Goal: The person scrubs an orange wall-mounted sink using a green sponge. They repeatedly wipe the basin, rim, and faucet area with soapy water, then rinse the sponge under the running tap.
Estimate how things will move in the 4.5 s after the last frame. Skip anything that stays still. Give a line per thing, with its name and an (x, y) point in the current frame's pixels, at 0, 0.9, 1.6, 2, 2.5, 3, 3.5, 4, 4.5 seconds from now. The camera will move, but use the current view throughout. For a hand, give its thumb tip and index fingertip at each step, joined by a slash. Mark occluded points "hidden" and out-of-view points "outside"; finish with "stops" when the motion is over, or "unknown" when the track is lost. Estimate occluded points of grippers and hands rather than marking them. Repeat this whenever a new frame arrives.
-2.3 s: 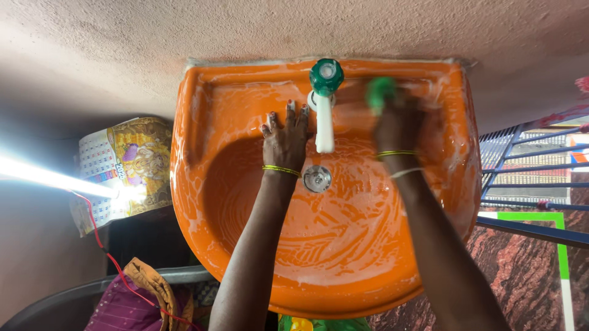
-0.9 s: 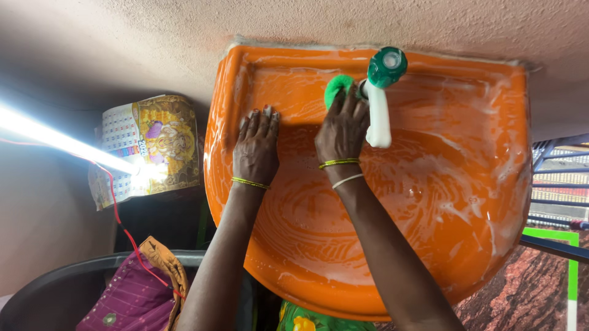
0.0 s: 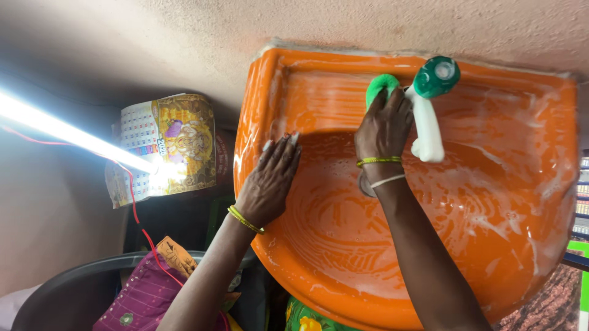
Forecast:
green sponge: (381, 91) (286, 116) (286, 102) (308, 81) (320, 79) (357, 83) (370, 85) (361, 90) (322, 112)
left hand: (282, 178)/(297, 145) (293, 186)/(299, 182) (295, 180)/(300, 179) (294, 181)/(300, 176) (296, 178)/(304, 167) (295, 176)/(303, 166) stops
right hand: (374, 114)/(383, 88) (302, 136)/(287, 115) (301, 121)/(287, 97) (320, 103)/(314, 79) (325, 99)/(325, 74) (353, 102)/(353, 79) (364, 106)/(370, 85) (360, 111)/(364, 89) (334, 133)/(324, 110)

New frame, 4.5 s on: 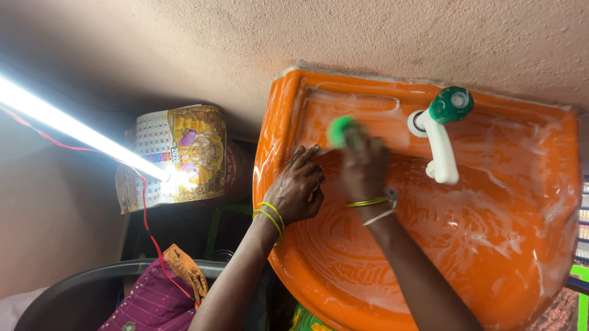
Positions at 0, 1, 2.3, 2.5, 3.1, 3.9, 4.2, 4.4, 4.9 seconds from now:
green sponge: (341, 131) (306, 90) (334, 129) (377, 128) (320, 113) (401, 135) (413, 143) (422, 147) (453, 128)
left hand: (315, 188)/(321, 183) (306, 171)/(302, 143) (310, 165)/(311, 132) (306, 165)/(311, 134) (308, 161)/(302, 127) (306, 167)/(318, 133) (367, 168)/(377, 137) (399, 172)/(405, 144) (402, 164)/(415, 134)
right hand: (352, 152)/(344, 130) (310, 98)/(293, 81) (351, 148)/(325, 127) (385, 153)/(369, 124) (327, 136)/(312, 107) (405, 156)/(394, 129) (427, 162)/(421, 136) (440, 168)/(447, 142) (464, 146)/(454, 128)

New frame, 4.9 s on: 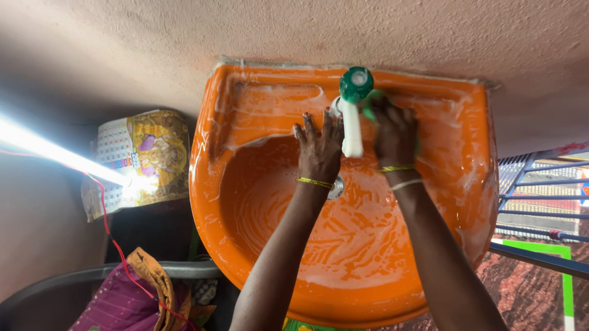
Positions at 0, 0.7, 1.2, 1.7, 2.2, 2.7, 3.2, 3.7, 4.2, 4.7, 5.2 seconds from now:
green sponge: (374, 105) (401, 106) (411, 105) (396, 105) (373, 102) (385, 107) (387, 100) (443, 139) (412, 103) (442, 132) (433, 89)
left hand: (334, 144)/(340, 114) (333, 145)/(337, 113) (338, 145)/(354, 116) (338, 143)/(353, 114) (333, 143)/(335, 111) (340, 147)/(354, 116) (374, 145)/(382, 121) (374, 140)/(388, 114) (382, 142)/(386, 117) stops
right hand: (386, 120)/(375, 104) (404, 129)/(401, 100) (409, 122)/(407, 100) (390, 116)/(388, 99) (370, 115)/(369, 100) (392, 118)/(389, 100) (390, 117)/(389, 100) (445, 152)/(449, 133) (418, 114)/(409, 103) (446, 146)/(445, 126) (429, 103)/(431, 86)

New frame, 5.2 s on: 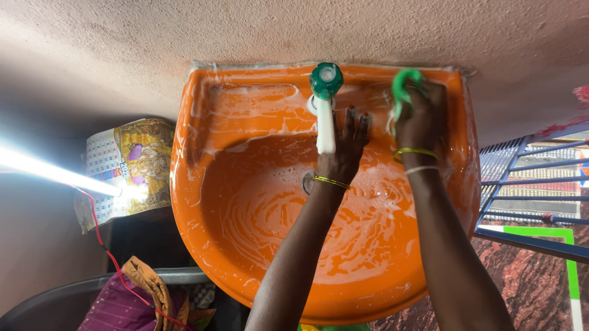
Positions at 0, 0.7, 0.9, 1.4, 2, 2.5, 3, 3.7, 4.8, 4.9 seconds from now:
green sponge: (406, 85) (352, 90) (415, 103) (417, 107) (354, 124) (379, 111) (339, 101) (347, 97) (386, 102) (401, 100)
left hand: (364, 141)/(364, 117) (353, 141)/(364, 116) (359, 143)/(365, 118) (365, 145)/(367, 119) (302, 149)/(304, 121) (299, 142)/(302, 118) (306, 138)/(309, 112) (308, 140)/(313, 112) (323, 139)/(333, 110) (320, 138)/(331, 108)
right hand: (404, 99)/(403, 83) (361, 110)/(354, 103) (419, 116)/(408, 107) (419, 127)/(416, 108) (358, 131)/(356, 114) (370, 131)/(375, 109) (340, 120)/(340, 102) (343, 120)/(347, 108) (387, 111)/(379, 100) (401, 112)/(396, 97)

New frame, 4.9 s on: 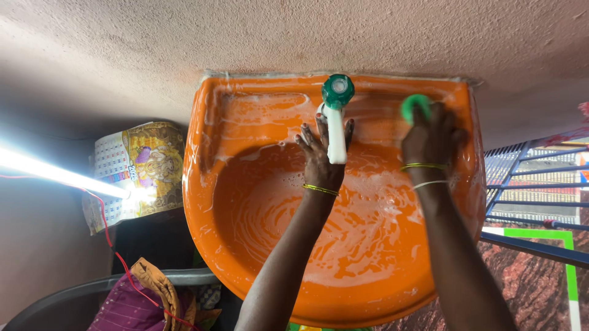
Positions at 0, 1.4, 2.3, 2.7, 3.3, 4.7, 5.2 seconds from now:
green sponge: (415, 109) (356, 115) (323, 134) (287, 137) (261, 105) (227, 113) (213, 161)
left hand: (334, 146)/(346, 117) (332, 145)/(336, 117) (281, 148)/(281, 123) (237, 179)/(240, 148) (232, 217)/(224, 180) (231, 210)/(233, 207) (230, 213)/(229, 213)
right hand: (414, 121)/(410, 106) (366, 131)/(364, 117) (336, 154)/(339, 127) (302, 159)/(289, 137) (264, 123)/(262, 102) (234, 129)/(227, 116) (222, 175)/(210, 162)

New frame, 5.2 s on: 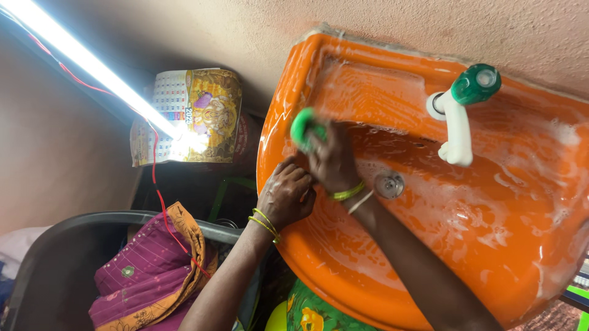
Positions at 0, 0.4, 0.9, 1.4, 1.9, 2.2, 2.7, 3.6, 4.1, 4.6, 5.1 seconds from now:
green sponge: (306, 129) (285, 145) (299, 129) (338, 117) (300, 142) (304, 134) (291, 100) (347, 117) (398, 129) (438, 140) (431, 146)
left hand: (310, 187)/(309, 187) (310, 188)/(309, 190) (309, 189)/(309, 189) (304, 186)/(308, 180) (305, 188)/(306, 184) (304, 193)/(307, 191) (304, 191)/(306, 193) (324, 161)/(332, 126) (366, 137)/(379, 109) (412, 145)/(426, 120) (398, 147)/(420, 124)
right hand: (310, 145)/(303, 129) (298, 146)/(285, 136) (314, 141)/(297, 127) (348, 130)/(336, 119) (314, 155)/(299, 143) (323, 154)/(303, 135) (306, 113)/(284, 104) (363, 129)/(351, 118) (406, 148)/(402, 129) (447, 155)/(457, 140) (446, 161)/(452, 152)

